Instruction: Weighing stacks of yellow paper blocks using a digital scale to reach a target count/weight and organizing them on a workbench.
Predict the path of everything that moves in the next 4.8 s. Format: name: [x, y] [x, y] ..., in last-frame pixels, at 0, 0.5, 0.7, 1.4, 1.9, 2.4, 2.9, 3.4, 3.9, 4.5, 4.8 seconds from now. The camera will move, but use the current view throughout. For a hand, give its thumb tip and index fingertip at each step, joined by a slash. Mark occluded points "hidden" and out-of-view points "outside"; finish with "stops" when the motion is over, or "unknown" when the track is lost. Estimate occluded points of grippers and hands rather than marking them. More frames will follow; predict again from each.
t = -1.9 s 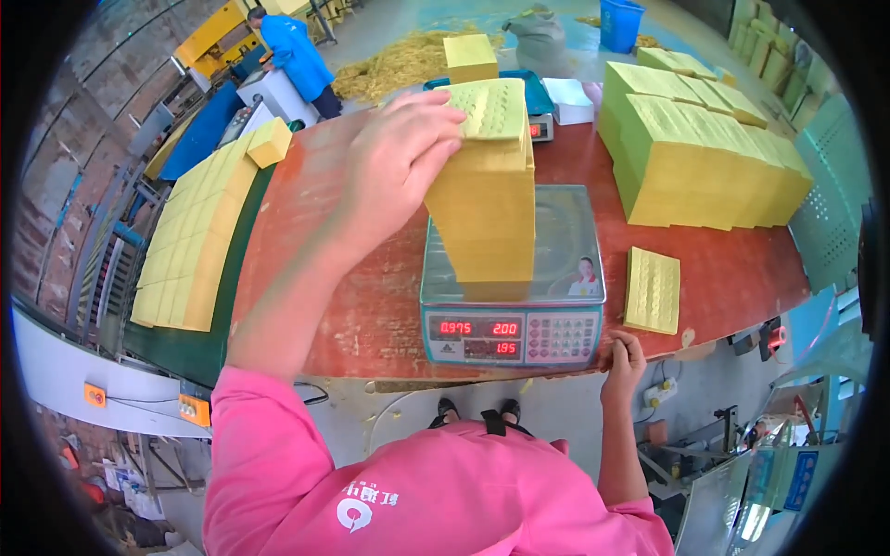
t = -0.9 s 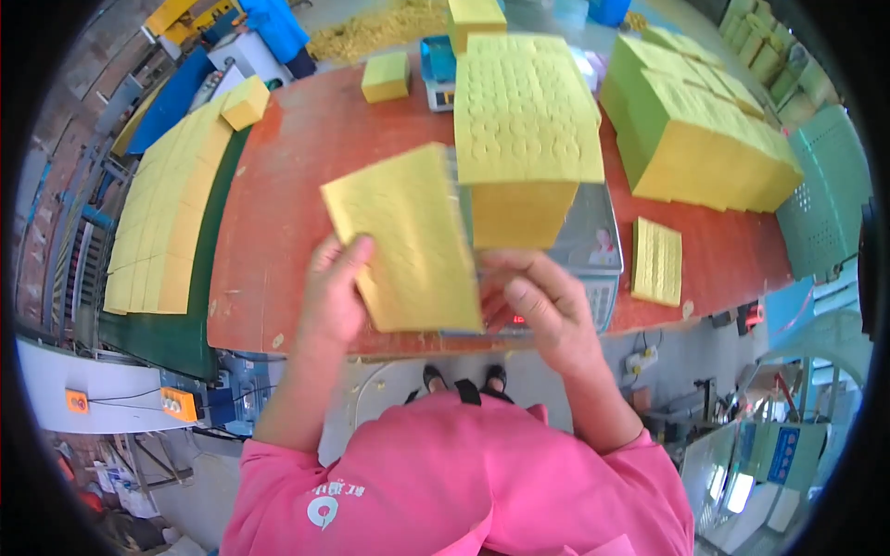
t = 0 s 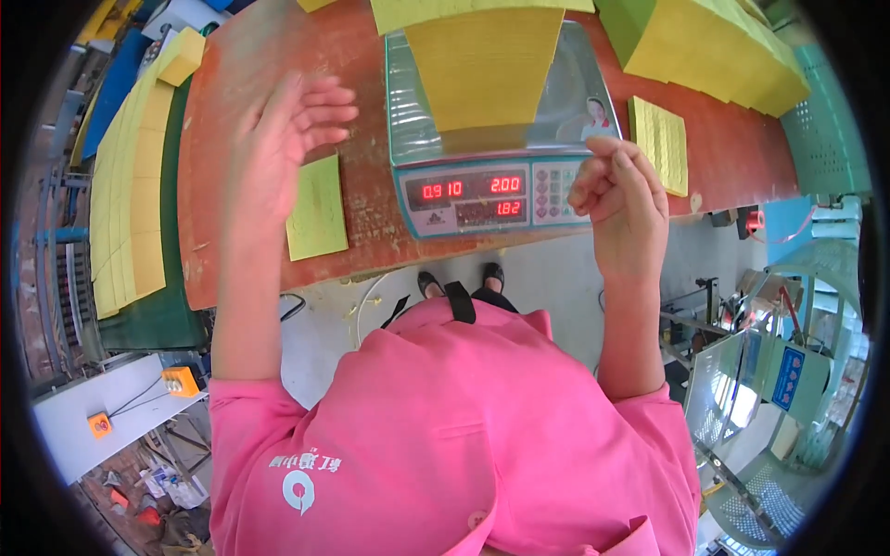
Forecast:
embossed yellow paper sheet: hidden outside outside [329, 236] [308, 214] [311, 211] [318, 210] [317, 211] [313, 206] [316, 215] [316, 215]
left hand: [292, 78]/[332, 85] [348, 16]/[399, 47] [342, 16]/[407, 46] [312, 218]/[325, 218] [300, 197]/[310, 194] [300, 191]/[307, 189] [301, 191]/[299, 193] [297, 193]/[293, 187] [340, 225]/[337, 188] [352, 243]/[357, 206] [347, 180]/[328, 128]
right hand: [625, 156]/[600, 141] [596, 28]/[543, 44] [588, 17]/[560, 50] [374, 246]/[370, 241] [346, 232]/[352, 218] [351, 223]/[355, 199] [356, 218]/[358, 197] [354, 219]/[354, 199] [354, 219]/[355, 203] [373, 265]/[376, 258] [416, 283]/[416, 276]

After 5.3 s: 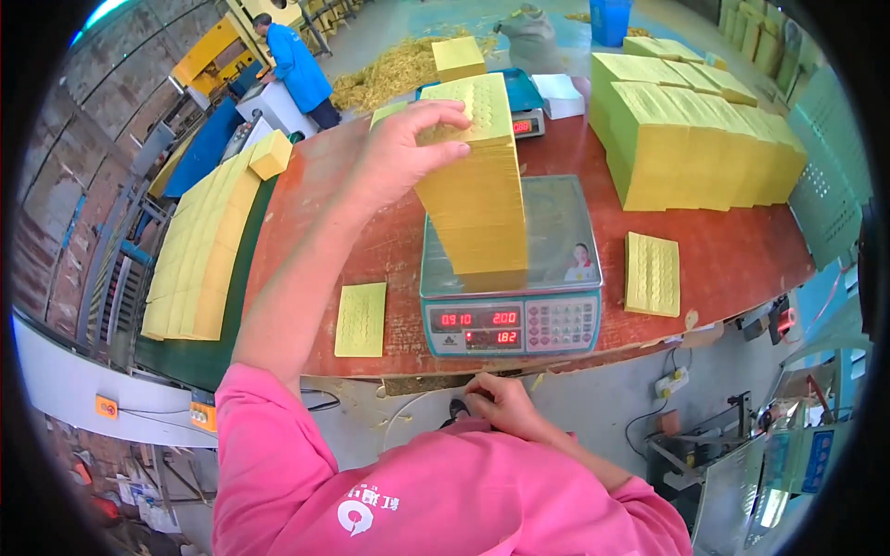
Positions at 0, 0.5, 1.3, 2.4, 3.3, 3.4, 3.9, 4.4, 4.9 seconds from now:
tall stack of yellow paper: [476, 178] [476, 178] [476, 178] [476, 178] [476, 178] [476, 178] [447, 213] [481, 216] [694, 220]
few embossed yellow paper sheets: [470, 108] [469, 109] [421, 288] [369, 321] [360, 321] [360, 321] [360, 321] [360, 321] hidden
left hand: [464, 153]/[467, 128] [455, 146]/[458, 135] [398, 352]/[392, 340] [349, 322]/[345, 315] [355, 130]/[380, 140] [395, 98]/[417, 112] [421, 158]/[440, 174] [425, 158]/[443, 173] [627, 158]/[632, 174]
right hand: [470, 398]/[470, 392] [466, 395]/[466, 390] [454, 303]/[438, 280] [382, 332]/[393, 300] [554, 188]/[547, 174] [540, 158]/[534, 149] [520, 219]/[515, 205] [510, 309]/[490, 306] [690, 292]/[672, 285]

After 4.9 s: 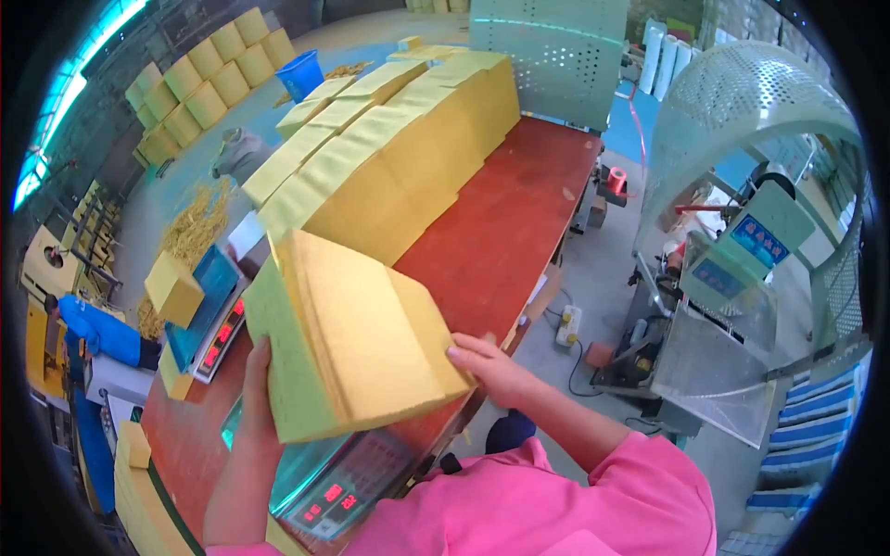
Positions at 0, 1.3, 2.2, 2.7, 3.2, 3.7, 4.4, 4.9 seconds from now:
tall stack of yellow paper: [355, 338] [547, 95] [519, 137] stops
thin bundle of yellow paper sheets: [285, 539] [285, 539] [285, 539] [335, 542] [310, 555] [294, 544] [272, 502] [272, 502]
left hand: [262, 341]/[296, 324] [538, 72]/[530, 97] [286, 550]/[275, 554] outside outside [296, 555]/[290, 546] outside outside
right hand: [449, 349]/[439, 343] [542, 207]/[542, 190] [372, 506]/[348, 506] [366, 550]/[367, 547] [330, 543]/[309, 538] [319, 543]/[304, 536] [309, 554]/[303, 555] outside

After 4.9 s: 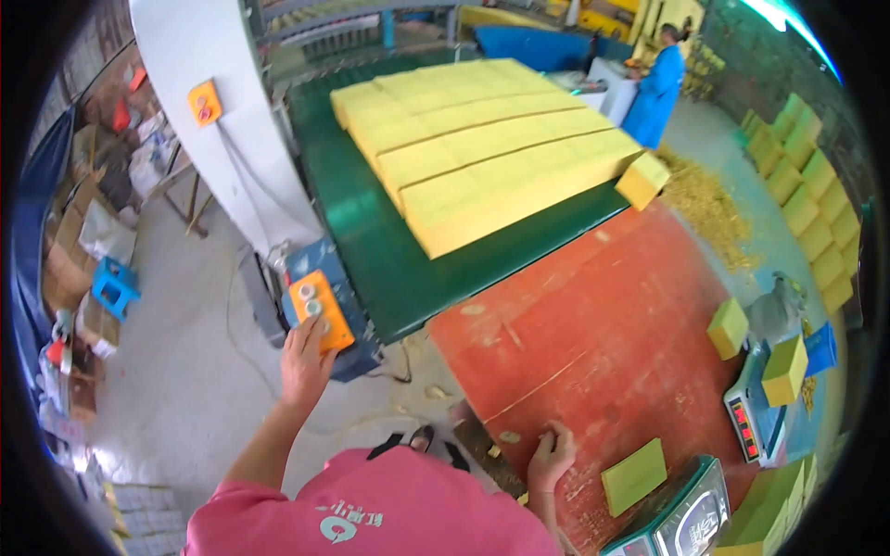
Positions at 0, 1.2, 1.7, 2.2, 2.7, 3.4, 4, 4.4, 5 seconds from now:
yellow paper block: [448, 220] [448, 220] [448, 220] [448, 220] [448, 220] [448, 220] [549, 357] [491, 395] [710, 497]
left hand: [334, 351]/[324, 321] [317, 343]/[325, 317] [310, 339]/[318, 313] [310, 339]/[316, 311] [309, 335]/[314, 309] [329, 328]/[334, 296] [593, 415]/[609, 388] [528, 458]/[548, 425] [706, 525]/[715, 517]
right hand: [556, 435]/[554, 426] [578, 451]/[587, 440] [575, 451]/[583, 439] [575, 451]/[583, 440] [577, 450]/[585, 441] [587, 451]/[594, 442] [503, 487]/[504, 473] [511, 494]/[515, 472] outside/[749, 537]

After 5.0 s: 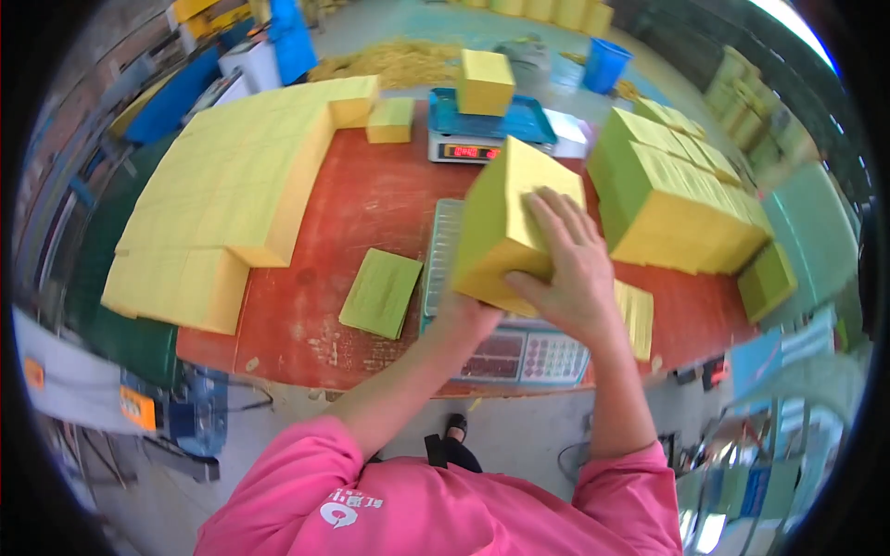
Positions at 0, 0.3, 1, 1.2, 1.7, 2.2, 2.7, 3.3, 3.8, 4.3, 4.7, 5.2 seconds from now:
yellow paper block: [517, 227] [544, 242] [538, 252] stops
yellow paper block: [264, 227] [264, 227] [303, 238] [301, 319] [276, 370] [296, 374] [567, 183] [562, 186] stops
left hand: [479, 250]/[500, 234] [464, 288]/[487, 289] [306, 258]/[291, 214] [286, 346]/[294, 290] [232, 385]/[264, 374] [262, 390]/[262, 358] [511, 134]/[524, 144] [537, 142]/[526, 158] [510, 184]/[509, 180] [372, 218]/[387, 212] [327, 348]/[337, 346] [332, 317]/[343, 315]
right hand: [519, 277]/[539, 201] [553, 277]/[552, 218] [409, 360]/[402, 310] [333, 328]/[328, 280] [281, 376]/[296, 340] [327, 394]/[344, 357] [614, 182]/[589, 184] [594, 186]/[577, 194] [593, 194]/[568, 188] [635, 269]/[614, 251] [609, 378]/[596, 368] [591, 383]/[579, 372]

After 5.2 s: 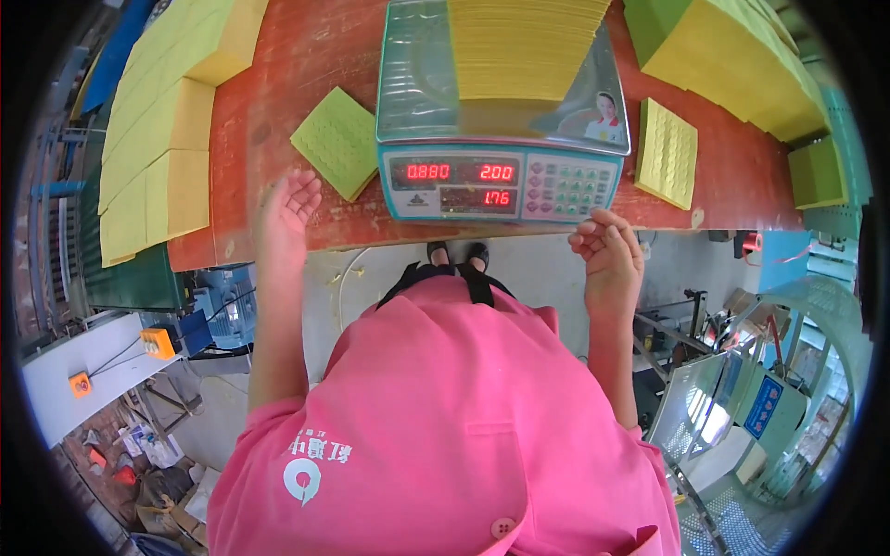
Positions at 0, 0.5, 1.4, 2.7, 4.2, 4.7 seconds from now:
thin bundle of yellow paper sheets: [337, 142] [342, 134] [312, 205] [339, 254] [310, 122] outside
left hand: [279, 180]/[294, 173] [332, 156]/[310, 132] [315, 228]/[295, 211] [317, 282]/[331, 272] [247, 160]/[265, 150] outside
right hand: [611, 228]/[595, 211] [561, 217]/[544, 206] [505, 212]/[488, 203] [375, 263]/[374, 253] [390, 121]/[391, 98] outside

